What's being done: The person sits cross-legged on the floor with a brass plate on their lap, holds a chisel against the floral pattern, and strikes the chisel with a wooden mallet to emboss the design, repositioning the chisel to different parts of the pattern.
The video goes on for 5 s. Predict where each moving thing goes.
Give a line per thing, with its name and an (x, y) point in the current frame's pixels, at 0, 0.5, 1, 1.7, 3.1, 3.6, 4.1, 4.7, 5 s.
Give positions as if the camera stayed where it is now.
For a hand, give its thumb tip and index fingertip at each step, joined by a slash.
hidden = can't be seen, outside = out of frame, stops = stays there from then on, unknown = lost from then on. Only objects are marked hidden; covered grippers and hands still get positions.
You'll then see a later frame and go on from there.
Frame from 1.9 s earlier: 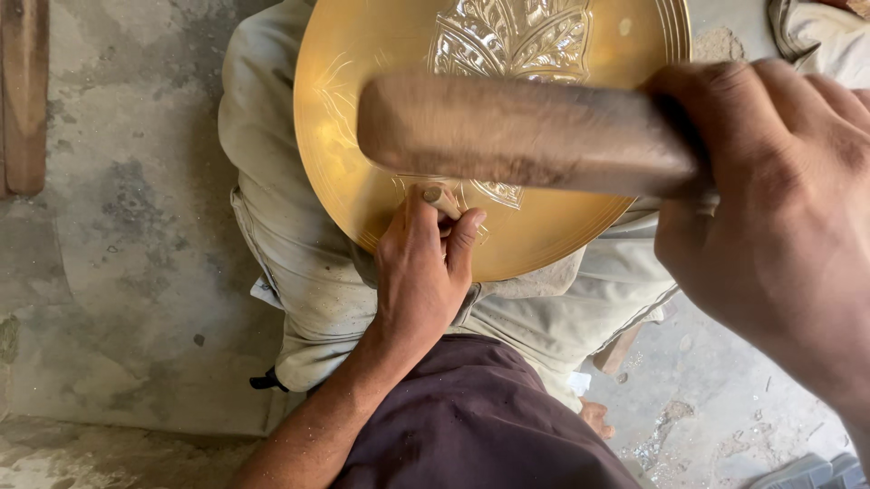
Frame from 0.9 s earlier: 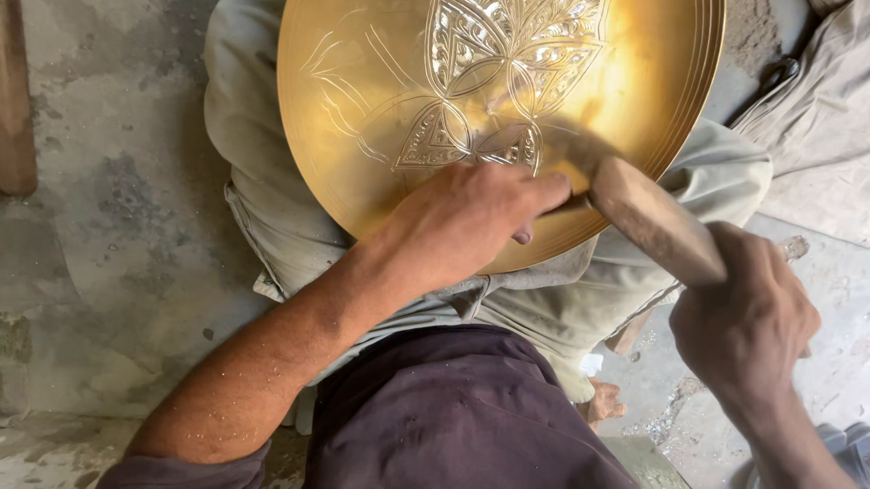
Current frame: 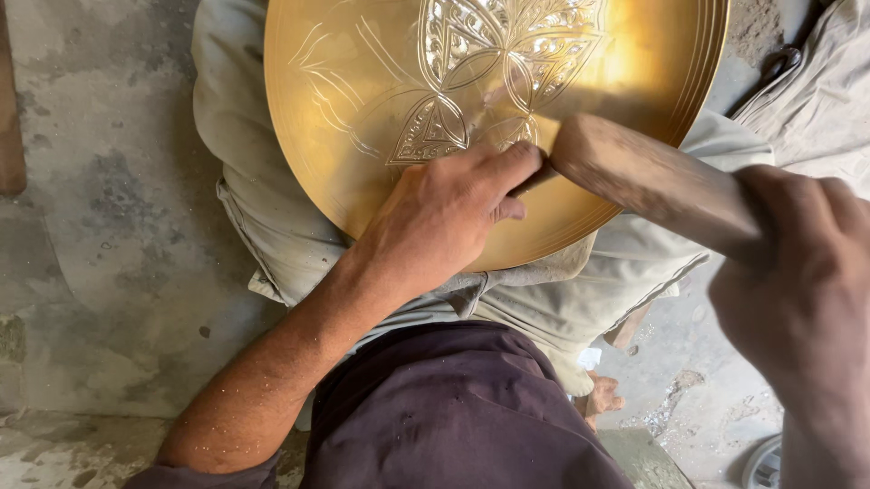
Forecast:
wooden mallet: (707, 206) (786, 222) (704, 167) (608, 150) (669, 262) (697, 226) (701, 223) (713, 203) (705, 199)
metal chisel: (527, 182) (522, 181) (517, 178) (439, 202) (539, 216) (529, 187) (520, 189) (511, 187) (522, 198)
left hand: (528, 189)/(528, 161) (518, 209)/(534, 162) (492, 192)/(520, 162) (469, 199)/(435, 184) (514, 214)/(525, 204) (520, 219)/(547, 162) (513, 216)/(526, 174) (511, 220)/(523, 169) (510, 217)/(526, 181)
right hand: (759, 220)/(757, 174) (722, 243)/(781, 184) (722, 223)/(719, 166) (686, 130)/(647, 81) (696, 275)/(712, 251) (723, 248)/(740, 215) (716, 233)/(732, 206) (755, 235)/(758, 196) (702, 240)/(721, 199)

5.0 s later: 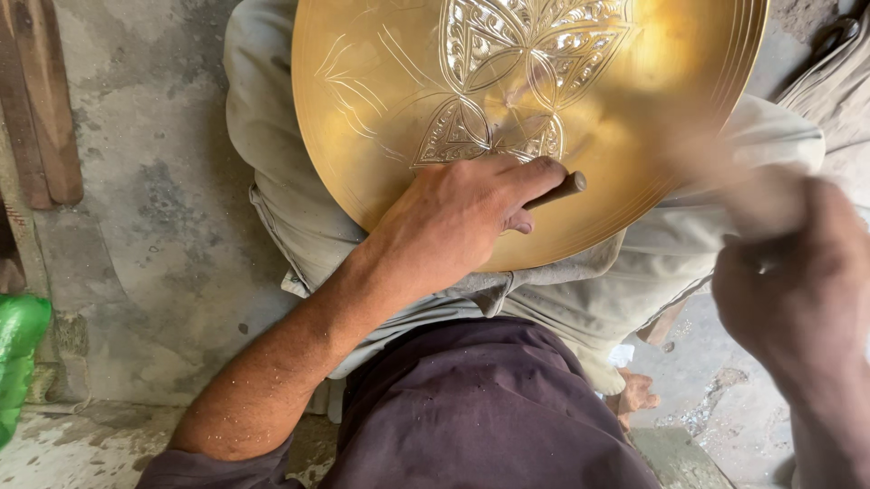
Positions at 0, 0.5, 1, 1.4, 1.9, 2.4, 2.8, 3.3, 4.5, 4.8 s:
wooden mallet: (748, 190) (735, 121) (640, 141) (634, 73) (751, 110) (689, 268) (736, 233) (692, 218) (659, 283) (677, 274)
metal chisel: (546, 196) (493, 178) (454, 199) (454, 196) (503, 182) (558, 225) (530, 184) (525, 191) (548, 220) (545, 213)
left hand: (534, 216)/(549, 178) (513, 203)/(493, 162) (488, 203)/(452, 201) (496, 203)/(457, 204) (524, 212)/(503, 173) (528, 217)/(559, 209) (535, 213)/(536, 159) (529, 212)/(517, 177) (530, 231)/(558, 206) (520, 228)/(547, 208)
right hand: (744, 234)/(766, 189) (742, 166)/(744, 108) (697, 129)/(656, 75) (738, 130)/(721, 35) (758, 176)/(779, 106) (697, 288)/(716, 252) (692, 260)/(735, 230) (743, 227)/(733, 204) (681, 318)/(694, 280) (650, 326)/(691, 282)

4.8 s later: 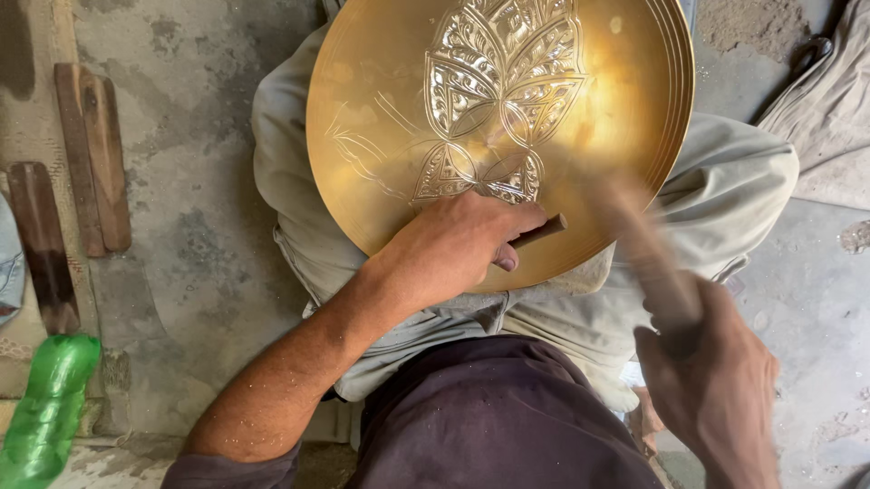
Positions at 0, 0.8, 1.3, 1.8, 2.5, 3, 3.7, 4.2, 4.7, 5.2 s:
wooden mallet: (666, 285) (727, 248) (668, 160) (619, 151) (623, 298) (613, 327) (673, 275) (612, 180) (583, 187) (642, 152)
metal chisel: (530, 235) (418, 193) (425, 199) (441, 200) (511, 234) (518, 233) (508, 223) (434, 202) (429, 212) (437, 205)
left hand: (509, 250)/(531, 231) (446, 209)/(418, 179) (456, 214)/(427, 199) (463, 219)/(438, 195) (482, 232)/(508, 225) (491, 223)/(524, 217) (478, 225)/(509, 207) (454, 220)/(433, 193) (452, 215)/(426, 191) (460, 217)/(434, 199)
right hand: (645, 336)/(680, 292) (670, 294)/(718, 272) (644, 210)/(700, 139) (677, 177)/(660, 99) (620, 326)/(642, 291) (597, 351)/(632, 317) (629, 301)/(682, 266) (668, 203)/(652, 149) (647, 190)/(633, 137) (702, 186)/(694, 122)

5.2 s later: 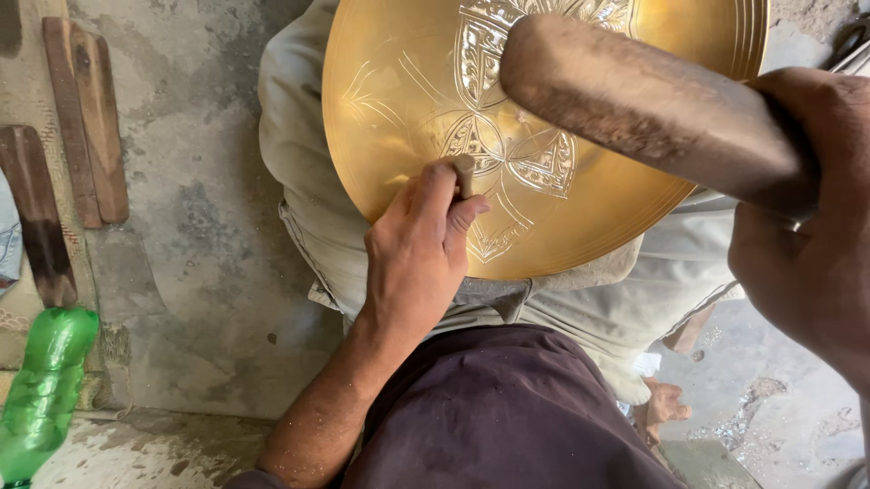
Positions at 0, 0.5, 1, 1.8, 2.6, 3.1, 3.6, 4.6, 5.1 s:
wooden mallet: (700, 129) (652, 121) (724, 170) (682, 297) (659, 194) (654, 116) (655, 168) (749, 160) (651, 288)
metal chisel: (465, 182) (462, 186) (496, 189) (534, 201) (494, 187) (466, 174) (480, 184) (510, 196) (550, 232)
left hand: (490, 196)/(462, 175) (489, 203)/(460, 184) (500, 214)/(492, 189) (517, 211)/(551, 190) (493, 209)/(494, 173) (485, 195)/(462, 166) (490, 199)/(467, 172) (511, 222)/(508, 187) (524, 217)/(563, 208)
right hand: (765, 169)/(770, 95) (721, 151)/(704, 80) (724, 224)/(744, 180) (635, 323)/(682, 299) (733, 213)/(720, 172) (739, 138)/(729, 71) (721, 172)/(705, 129) (716, 231)/(769, 169) (653, 321)/(684, 284)

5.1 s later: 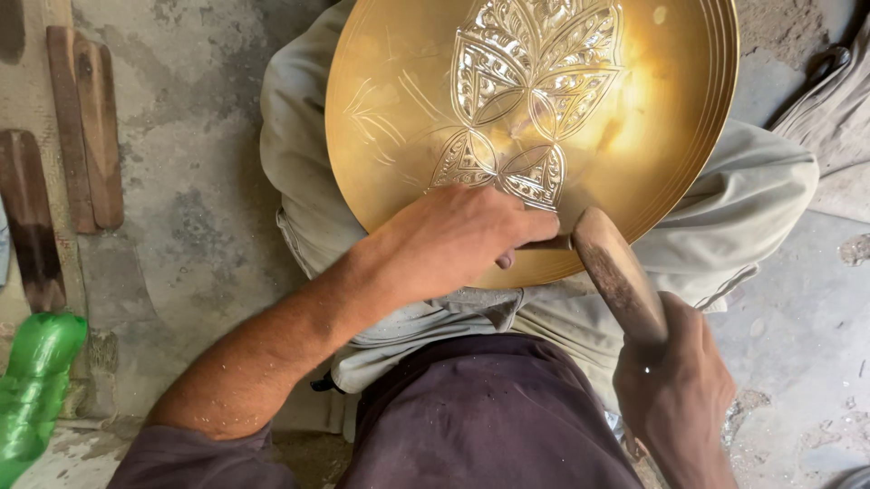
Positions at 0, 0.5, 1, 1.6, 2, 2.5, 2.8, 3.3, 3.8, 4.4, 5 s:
wooden mallet: (636, 302) (754, 268) (648, 198) (673, 154) (717, 100) (602, 133) (617, 139) (869, 206) (726, 321) (728, 285) (727, 254)
metal chisel: (538, 244) (527, 223) (475, 201) (469, 189) (486, 193) (446, 201) (448, 211) (270, 250) (627, 94) (377, 276) (228, 209)
left hand: (514, 230)/(551, 221) (503, 233)/(529, 216) (489, 221)/(468, 188) (492, 214)/(465, 190) (496, 220)/(481, 188) (479, 224)/(444, 218) (478, 225)/(443, 221) (305, 253)/(288, 246) (626, 135)/(618, 84) (406, 293)/(388, 262) (268, 210)/(224, 187)
right hand: (639, 334)/(667, 297) (656, 306)/(721, 276) (712, 211)/(699, 170) (751, 175)/(733, 109) (711, 180)/(750, 113) (663, 135)/(634, 93) (681, 123)/(632, 88) (703, 264)/(763, 219) (667, 300)/(682, 288) (674, 288)/(692, 279) (680, 265)/(686, 263)

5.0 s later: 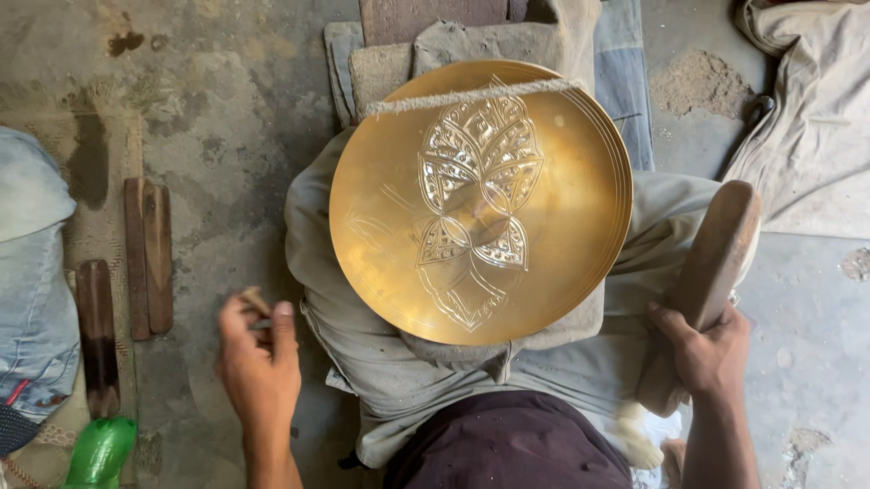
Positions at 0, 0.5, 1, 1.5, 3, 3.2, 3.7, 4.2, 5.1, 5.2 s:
wooden mallet: (700, 292) (704, 287) (707, 283) (735, 200) (637, 247) (653, 290) (720, 302) (703, 301) (704, 339) (721, 354)
metal chisel: (262, 308) (264, 296) (358, 294) (444, 282) (485, 268) (508, 279) (522, 283) (523, 284) (546, 286) (549, 298)
left hand: (294, 305)/(259, 291) (278, 286)/(255, 281) (390, 298)/(365, 289) (470, 281)/(442, 271) (493, 288)/(482, 269) (497, 286)/(500, 272) (505, 287)/(529, 265) (506, 287)/(523, 269) (530, 286)/(556, 270) (531, 290)/(554, 286)
right hand: (660, 307)/(668, 305) (662, 300)/(667, 299) (663, 303)/(671, 303) (684, 279)/(737, 231) (703, 270)/(669, 233) (694, 303)/(695, 275) (684, 349)/(714, 319) (652, 335)/(678, 309) (650, 381)/(676, 370) (628, 376)/(653, 367)

